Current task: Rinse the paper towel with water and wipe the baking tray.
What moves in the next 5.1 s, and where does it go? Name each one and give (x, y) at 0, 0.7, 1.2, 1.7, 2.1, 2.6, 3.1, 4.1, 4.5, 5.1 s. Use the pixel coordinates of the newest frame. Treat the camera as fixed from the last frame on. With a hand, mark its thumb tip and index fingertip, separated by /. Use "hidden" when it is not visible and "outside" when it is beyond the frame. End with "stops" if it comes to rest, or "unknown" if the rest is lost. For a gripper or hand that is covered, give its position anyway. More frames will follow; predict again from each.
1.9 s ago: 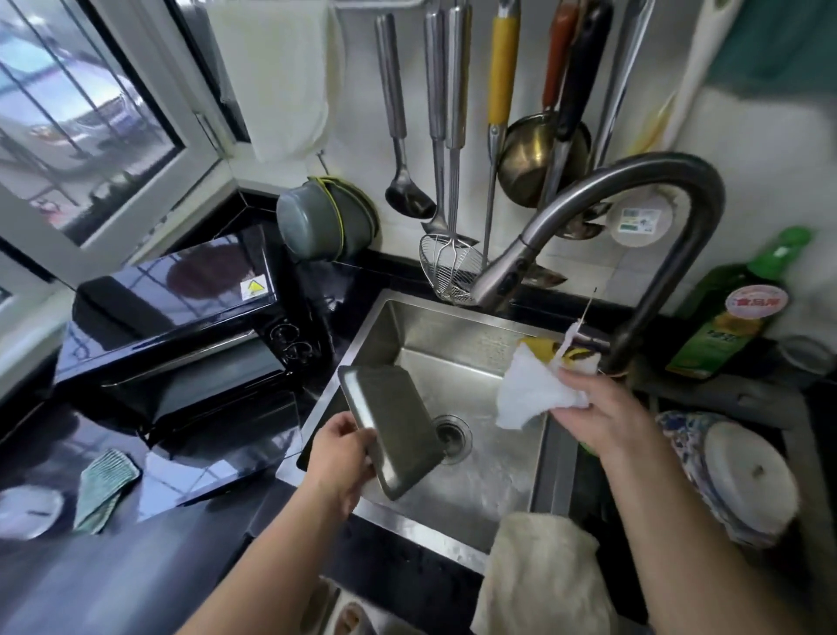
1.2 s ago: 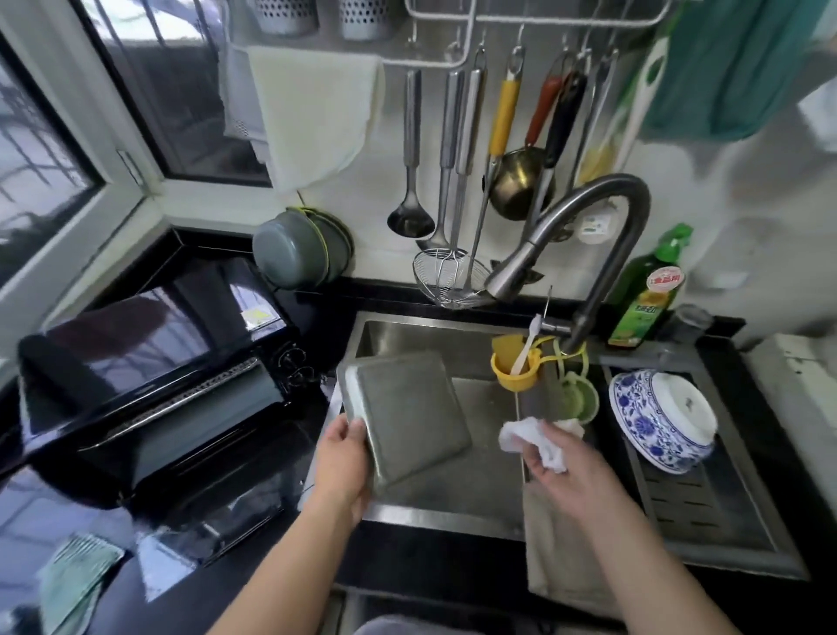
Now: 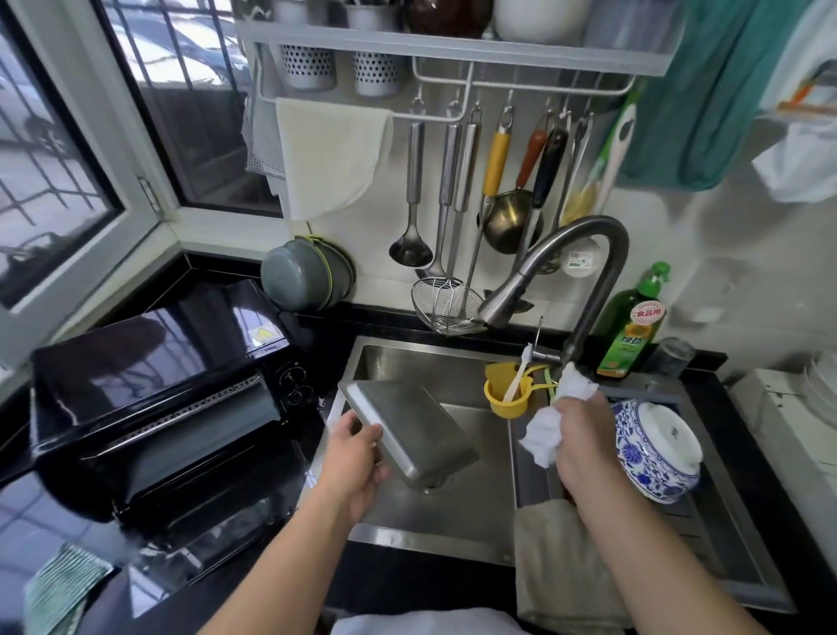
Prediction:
grey metal baking tray: (412, 429) (412, 370) (400, 361) (389, 367) (417, 397) (432, 422) (386, 453) (403, 412) (400, 401) (420, 407)
white paper towel: (552, 419) (407, 407) (399, 397) (372, 376) (356, 363) (377, 353) (326, 360) (445, 346) (482, 450) (488, 374)
left hand: (380, 433)/(385, 411) (423, 424)/(439, 410) (399, 412)/(419, 418) (363, 355)/(381, 359) (354, 374)/(391, 370) (388, 375)/(406, 377) (374, 431)/(384, 388) (341, 387)/(351, 356) (343, 387)/(356, 376) (356, 400)/(382, 389)
right hand: (557, 399)/(554, 388) (423, 414)/(425, 377) (408, 416)/(420, 366) (367, 404)/(381, 358) (369, 395)/(379, 352) (387, 361)/(392, 343) (341, 338)/(341, 331) (462, 350)/(463, 328) (503, 442)/(494, 446) (512, 404)/(501, 385)

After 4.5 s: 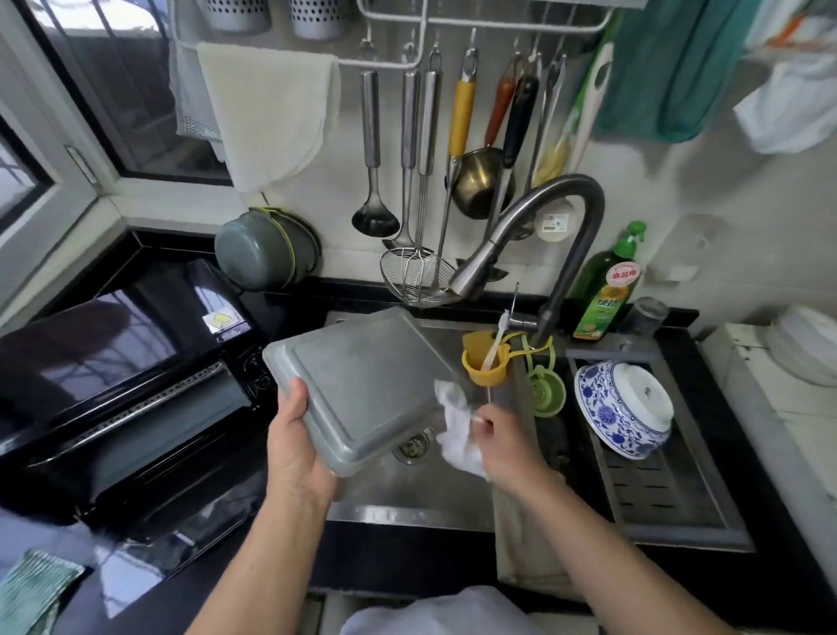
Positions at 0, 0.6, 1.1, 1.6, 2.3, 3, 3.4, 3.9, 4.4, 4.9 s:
grey metal baking tray: (369, 385) (390, 390) (394, 343) (422, 397) (449, 454) (383, 379) (409, 389) (436, 413) (471, 389) (448, 428)
white paper towel: (458, 427) (461, 350) (392, 406) (373, 429) (395, 333) (371, 434) (442, 409) (486, 315) (407, 374) (472, 334)
left hand: (305, 375)/(321, 361) (319, 389)/(348, 375) (329, 368)/(365, 354) (348, 410)/(401, 405) (392, 397)/(415, 387) (325, 359)/(350, 357) (336, 404)/(349, 385) (360, 404)/(371, 375) (386, 387)/(396, 370) (381, 400)/(399, 376)
right hand: (478, 417)/(470, 421) (486, 381)/(474, 361) (445, 441)/(406, 426) (388, 497)/(367, 442) (410, 370)/(398, 349) (411, 466)/(385, 454) (473, 430)/(454, 426) (493, 339)/(488, 316) (419, 432)/(385, 406) (477, 351)/(464, 330)

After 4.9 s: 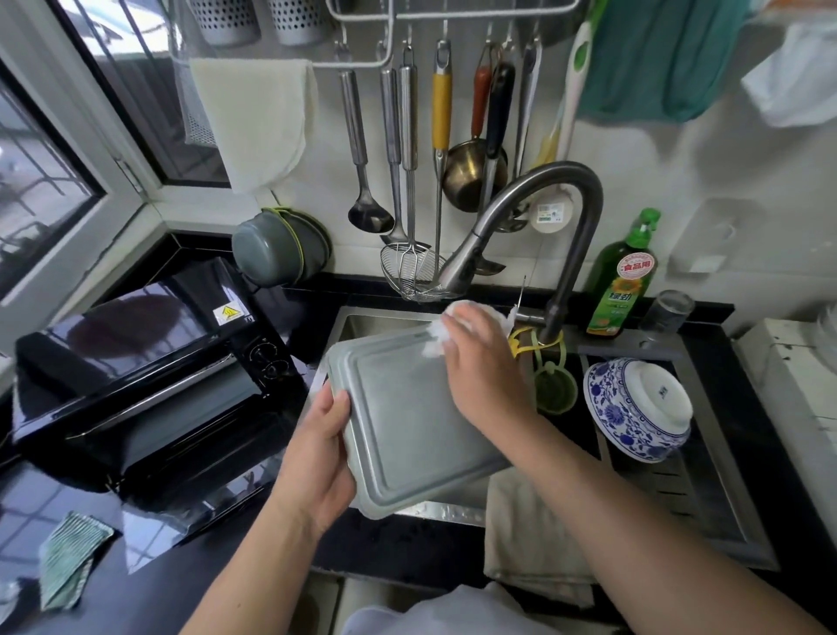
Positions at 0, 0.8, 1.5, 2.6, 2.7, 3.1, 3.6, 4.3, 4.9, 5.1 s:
grey metal baking tray: (418, 419) (388, 399) (376, 422) (324, 422) (320, 422) (317, 420) (312, 423) (338, 414) (391, 403) (386, 403)
white paper towel: (451, 327) (477, 376) (394, 387) (431, 342) hidden hidden hidden (455, 390) (488, 426) (480, 446)
left hand: (353, 389)/(373, 367) (308, 394)/(323, 370) (320, 418)/(331, 393) (260, 426)/(272, 400) (259, 424)/(274, 397) (260, 415)/(275, 390) (261, 410)/(283, 390) (325, 423)/(325, 406) (328, 447)/(343, 418) (336, 443)/(349, 433)
right hand: (456, 344)/(443, 323) (489, 382)/(473, 364) (413, 371)/(393, 349) (426, 317)/(413, 328) (427, 309)/(419, 330) (417, 286)/(437, 311) (424, 286)/(431, 306) (433, 360)/(438, 387) (465, 410)/(470, 411) (461, 424)/(466, 426)

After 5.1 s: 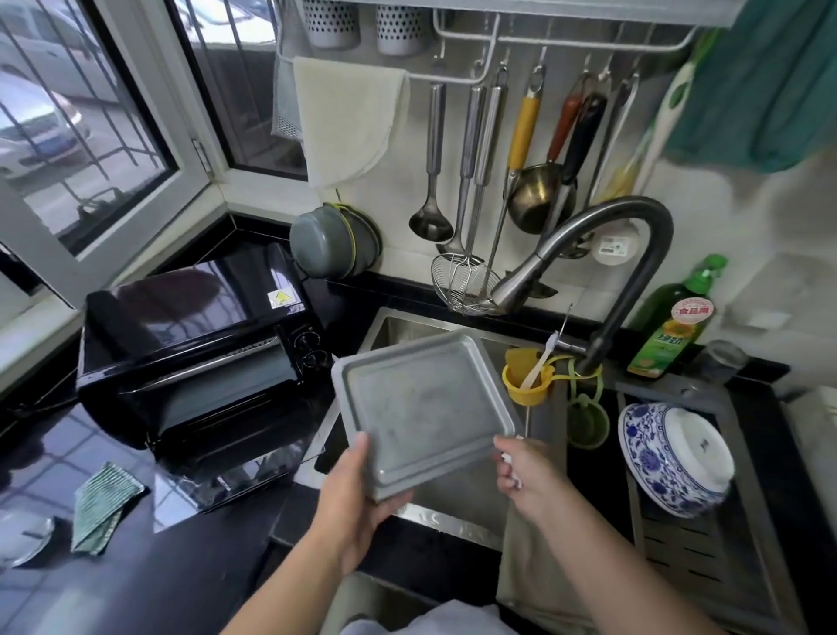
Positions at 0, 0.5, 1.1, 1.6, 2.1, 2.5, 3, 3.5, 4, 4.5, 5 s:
grey metal baking tray: (422, 410) (408, 416) (408, 410) (413, 396) (422, 373) (412, 382) (470, 385) (447, 376) (464, 402) (406, 390) (401, 366)
white paper towel: (510, 469) (533, 435) (565, 430) (474, 389) (397, 419) (476, 394) (414, 360) (369, 394) (393, 306) (467, 345) (464, 361)
left hand: (371, 441)/(384, 434) (367, 468)/(370, 439) (366, 456)/(369, 428) (366, 438)/(375, 418) (360, 411)/(399, 418) (344, 400)/(376, 390) (379, 387)/(411, 381) (404, 431)/(403, 390) (410, 465)/(421, 368) (341, 468)/(354, 365) (352, 449)/(342, 347)
right hand: (492, 443)/(498, 446) (527, 414)/(528, 419) (568, 371)/(571, 393) (480, 397)/(476, 381) (392, 471)/(362, 438) (474, 455)/(446, 396) (434, 399)/(391, 364) (392, 405)/(369, 385) (398, 338)/(384, 300) (484, 345)/(478, 346) (483, 384)/(482, 381)

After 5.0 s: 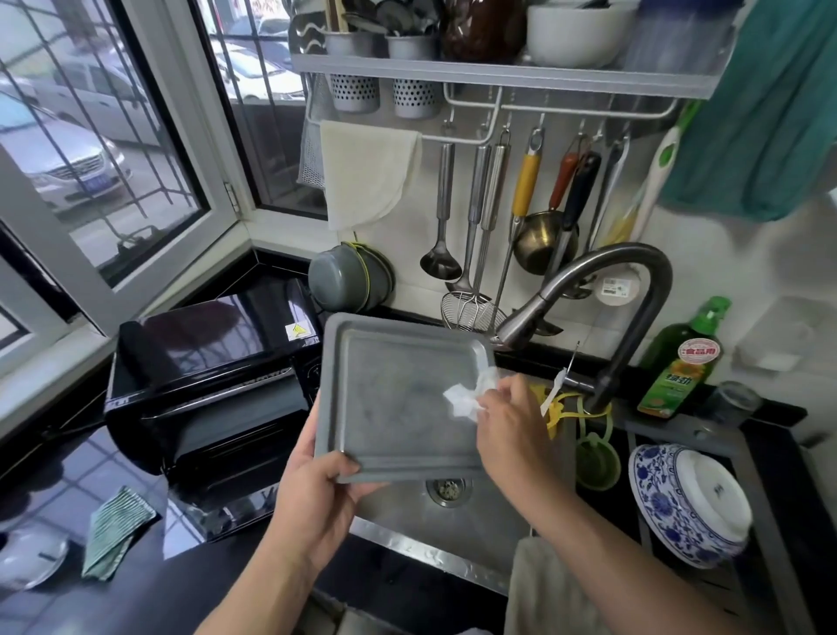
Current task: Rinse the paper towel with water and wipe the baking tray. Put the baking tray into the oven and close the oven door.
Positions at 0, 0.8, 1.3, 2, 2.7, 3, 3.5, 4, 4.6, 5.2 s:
grey metal baking tray: (408, 399) (412, 394) (403, 412) (424, 466) (283, 504) (205, 531) (237, 492) (242, 473) (234, 455) (229, 445)
white paper towel: (469, 395) (455, 424) (468, 456) (476, 425) (232, 464) (194, 562) (316, 529) (323, 480) (309, 469) (303, 466)
left hand: (359, 479)/(353, 380) (403, 435)/(399, 411) (379, 474)/(375, 410) (336, 503)/(357, 482) (198, 563)/(213, 514) (111, 579)/(138, 547) (163, 555)/(174, 532) (180, 522)/(186, 506) (163, 501)/(175, 481) (157, 493)/(168, 473)
right hand: (488, 419)/(487, 416) (461, 439)/(453, 432) (479, 454)/(473, 458) (484, 434)/(480, 433) (243, 493)/(228, 478) (221, 568)/(207, 592) (312, 459)/(309, 481) (309, 463)/(318, 477) (298, 448)/(303, 462) (295, 439)/(297, 454)

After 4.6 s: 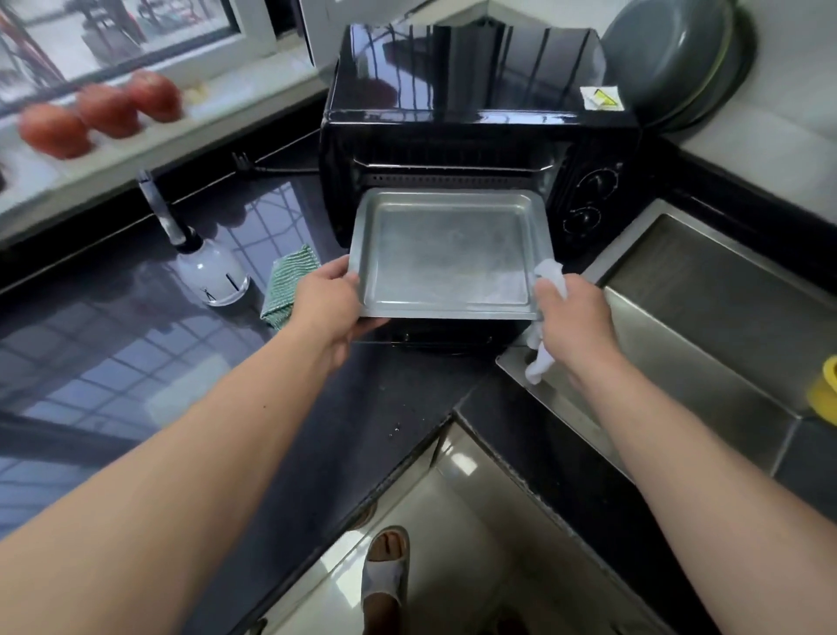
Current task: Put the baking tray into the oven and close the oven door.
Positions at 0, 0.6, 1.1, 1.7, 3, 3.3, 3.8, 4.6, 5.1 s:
grey metal baking tray: (451, 254) (448, 239) (449, 205) (449, 183) hidden hidden hidden hidden hidden
white paper towel: (545, 314) (536, 307) (500, 283) (571, 338) (606, 335) (521, 303) (505, 261) (523, 242) (347, 151)
left hand: (359, 273)/(376, 255) (353, 261)/(371, 242) (377, 240)/(388, 236) (335, 282)/(341, 267) (319, 213)/(321, 216) (401, 175)/(409, 63) (390, 157)/(416, 87) (322, 130)/(385, 107) (317, 137)/(376, 110)
right hand: (544, 280)/(536, 302) (541, 266)/(529, 288) (519, 262)/(510, 250) (586, 329)/(579, 310) (623, 327)/(626, 300) (531, 297)/(556, 280) (511, 249)/(519, 256) (530, 233)/(536, 217) (343, 152)/(348, 141)

